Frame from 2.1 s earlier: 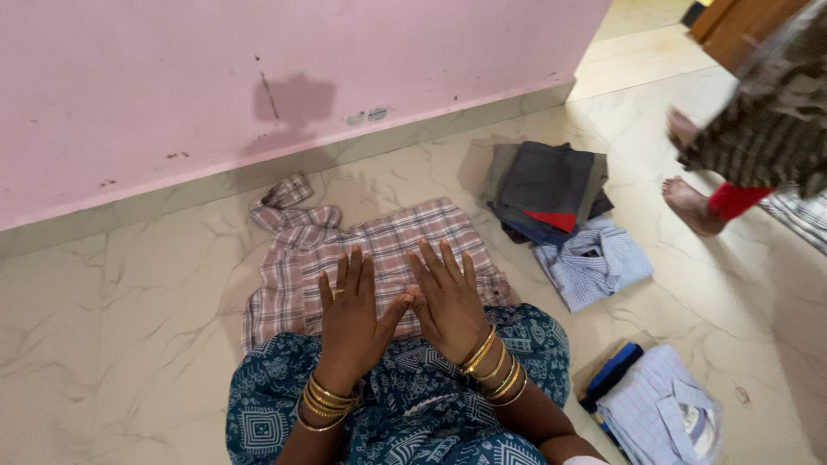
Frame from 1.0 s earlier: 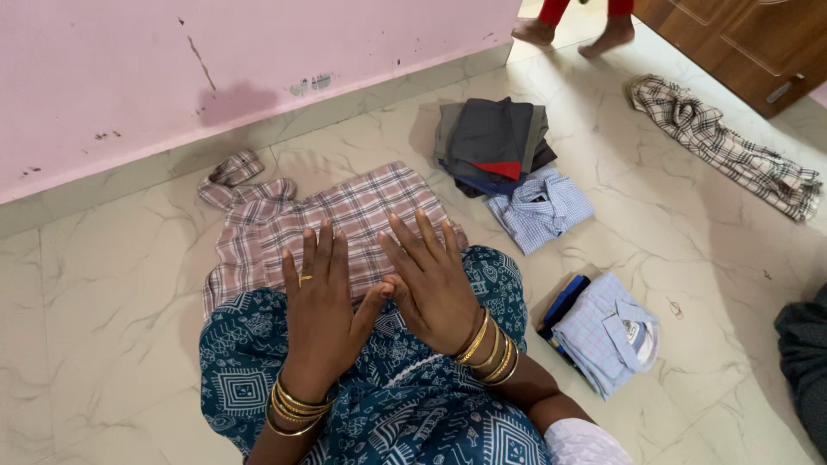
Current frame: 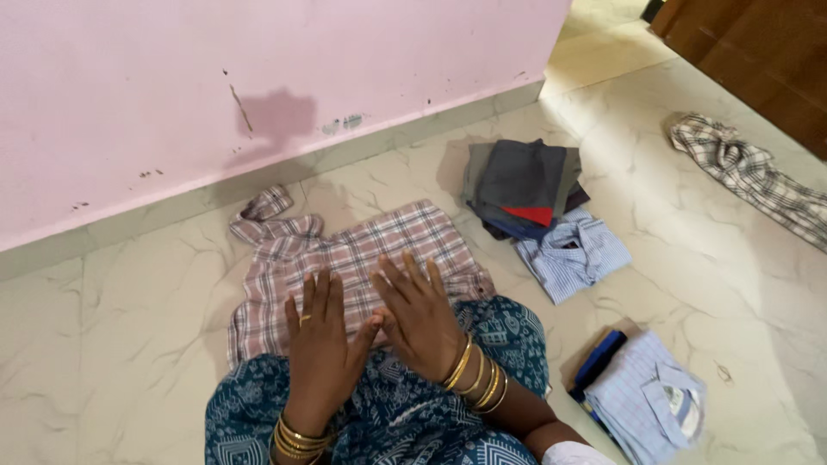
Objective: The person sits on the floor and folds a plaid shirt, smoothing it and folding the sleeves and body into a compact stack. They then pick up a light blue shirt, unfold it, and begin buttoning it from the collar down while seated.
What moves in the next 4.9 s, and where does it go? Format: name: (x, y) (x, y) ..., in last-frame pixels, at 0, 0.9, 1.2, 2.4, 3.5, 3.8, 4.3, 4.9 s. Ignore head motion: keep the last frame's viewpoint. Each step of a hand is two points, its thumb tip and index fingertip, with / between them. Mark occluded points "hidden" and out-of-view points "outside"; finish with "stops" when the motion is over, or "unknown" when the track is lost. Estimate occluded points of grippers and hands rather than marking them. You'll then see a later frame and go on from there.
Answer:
pink plaid shirt: (355, 269) (355, 269) (355, 269) (360, 291) (343, 299) (344, 300) (349, 299) (345, 281)
left hand: (377, 317)/(332, 276) (376, 311)/(337, 275) (374, 315)/(333, 276) (349, 349)/(329, 349) (328, 340)/(309, 338) (313, 339)/(301, 337) (314, 337)/(288, 332) (335, 336)/(307, 306)
right hand: (379, 311)/(375, 271) (381, 307)/(377, 269) (380, 310)/(375, 271) (376, 385)/(383, 383) (409, 317)/(437, 309) (401, 325)/(409, 301) (388, 351)/(387, 315) (411, 293)/(413, 289)

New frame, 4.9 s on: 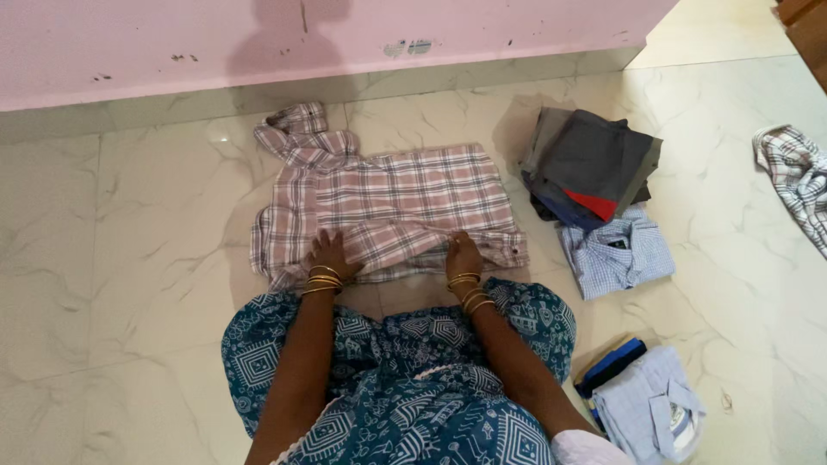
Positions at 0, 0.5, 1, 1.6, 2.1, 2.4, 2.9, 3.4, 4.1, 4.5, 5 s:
pink plaid shirt: (385, 213) (385, 212) (385, 225) (384, 224) (376, 210) (359, 120) (381, 190) (383, 211) (388, 201) stops
left hand: (363, 265)/(339, 228) (336, 259)/(334, 243) (320, 272)/(328, 254) (325, 273)/(312, 275) (265, 193)/(271, 195) (184, 91)/(199, 82) (342, 267)/(339, 271) (332, 289)/(342, 288) (302, 221)/(307, 217) (321, 237)/(285, 210) (336, 288)/(302, 267)
right hand: (449, 240)/(452, 236) (402, 266)/(402, 249) (444, 273)/(430, 259) (461, 270)/(455, 261) (484, 204)/(486, 199) (524, 92)/(521, 81) (500, 224)/(498, 218) (501, 252)/(510, 253) (506, 225)/(512, 228) (485, 241)/(496, 209) (465, 256)/(462, 237)

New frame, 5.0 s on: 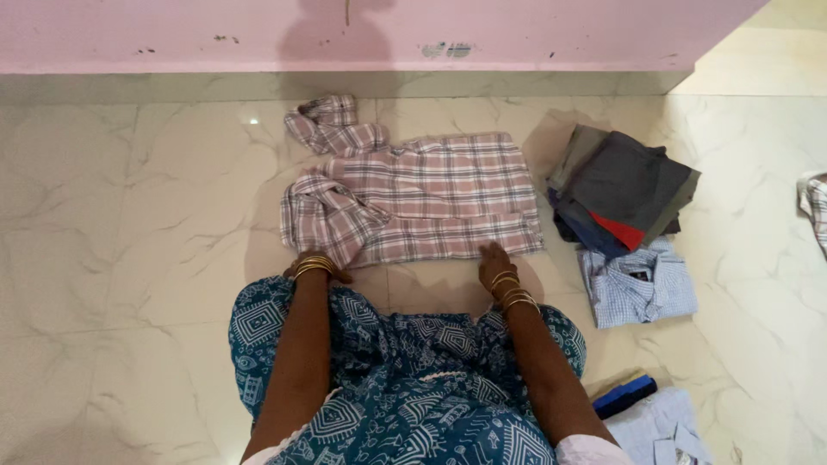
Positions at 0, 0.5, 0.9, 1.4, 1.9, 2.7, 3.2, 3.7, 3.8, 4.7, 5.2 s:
pink plaid shirt: (408, 201) (411, 208) (406, 217) (407, 217) (406, 218) (405, 215) (409, 217) (403, 216) (401, 217) (401, 215) (392, 218)
left hand: (348, 279)/(316, 254) (318, 246)/(310, 246) (317, 244)/(301, 241) (311, 220)/(307, 217) (323, 211)/(311, 207) (330, 222)/(321, 210) (384, 300)/(364, 273) (373, 292)/(352, 268) (374, 285)/(353, 261) (373, 275)/(364, 264) (378, 280)/(368, 261)
right hand: (480, 262)/(479, 242) (483, 263)/(481, 253) (484, 262)/(485, 254) (471, 278)/(480, 252) (469, 282)/(481, 253) (470, 281)/(482, 252) (418, 290)/(425, 260) (497, 253)/(527, 239) (496, 255)/(527, 241) (342, 189)/(337, 172) (410, 196)/(405, 189)

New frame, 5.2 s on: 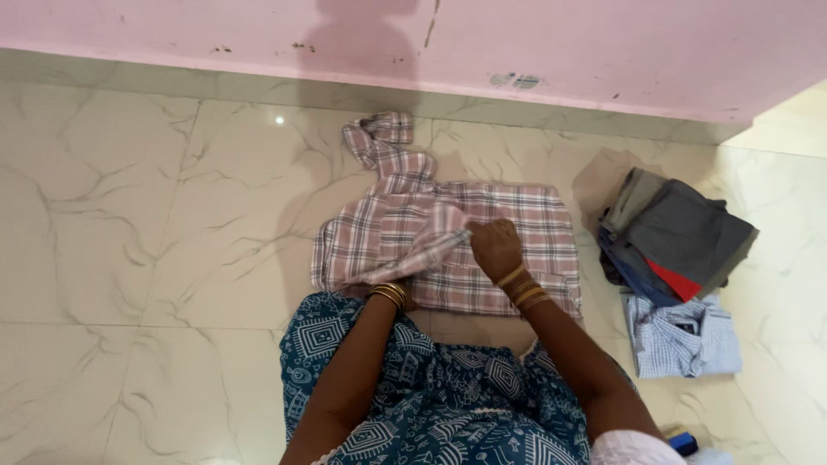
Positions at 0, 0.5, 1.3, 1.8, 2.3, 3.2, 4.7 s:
pink plaid shirt: (443, 248) (446, 249) (448, 248) (444, 247) (448, 247) (450, 254) (445, 265)
left hand: (418, 306)/(407, 285) (416, 307)/(406, 292) (415, 306)/(406, 298) (413, 297)/(404, 291) (408, 293)/(400, 284) (381, 262)/(378, 256) (403, 274)/(394, 272)
right hand: (471, 231)/(467, 224) (459, 251)/(462, 242) (486, 203)/(494, 207) (579, 256)/(630, 255) (585, 290)/(596, 284) (590, 282)/(601, 279) (480, 313)/(511, 281)

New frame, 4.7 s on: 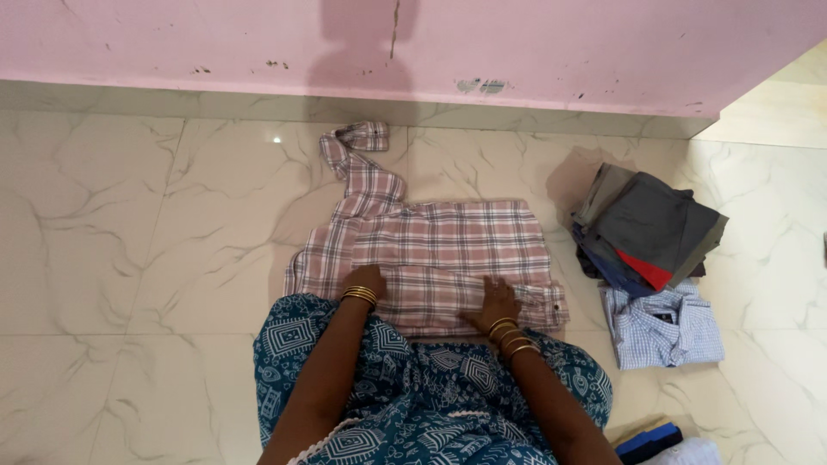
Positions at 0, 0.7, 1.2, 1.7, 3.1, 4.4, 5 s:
pink plaid shirt: (424, 267) (424, 263) (426, 270) (426, 273) (426, 287) stops
left hand: (383, 278)/(375, 277) (380, 212)/(373, 199) (376, 224)/(367, 224) (378, 246)/(375, 246) (368, 294)/(356, 293) (371, 243)/(362, 227) (407, 328)/(409, 321)
right hand: (459, 312)/(489, 280) (449, 324)/(480, 277) (449, 324)/(481, 278) (459, 295)/(477, 271) (506, 311)/(508, 278) (485, 332)/(489, 291) (441, 269)/(453, 254)

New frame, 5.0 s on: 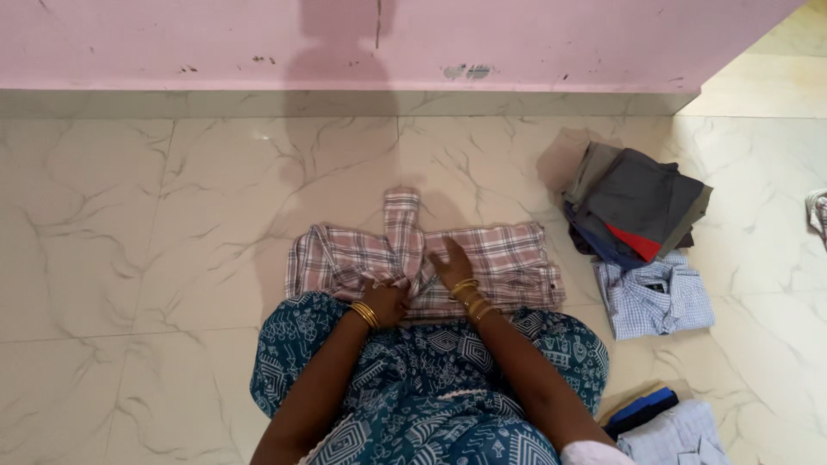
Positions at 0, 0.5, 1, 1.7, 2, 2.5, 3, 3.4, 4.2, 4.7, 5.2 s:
pink plaid shirt: (421, 269) (425, 272) (423, 273) (422, 276) (425, 271) (425, 272) (422, 272) (418, 275) (418, 273) (434, 261) (431, 253)
left hand: (400, 310)/(402, 304) (385, 301)/(376, 264) (378, 286)/(362, 275) (353, 284)/(344, 258) (347, 260)/(341, 258) (331, 254)/(318, 254) (335, 255)/(326, 262) (332, 248)/(322, 256) (394, 287)/(396, 256) (394, 283)/(386, 250) (400, 315)/(407, 277)
right hand: (430, 250)/(441, 236) (435, 240)/(432, 229) (509, 283)/(512, 254) (555, 221)/(563, 222) (631, 208)/(631, 216) (548, 259)/(553, 269) (532, 262)/(549, 254) (543, 256)/(554, 259) (545, 257)/(568, 245) (445, 308)/(448, 275) (439, 305)/(439, 274)

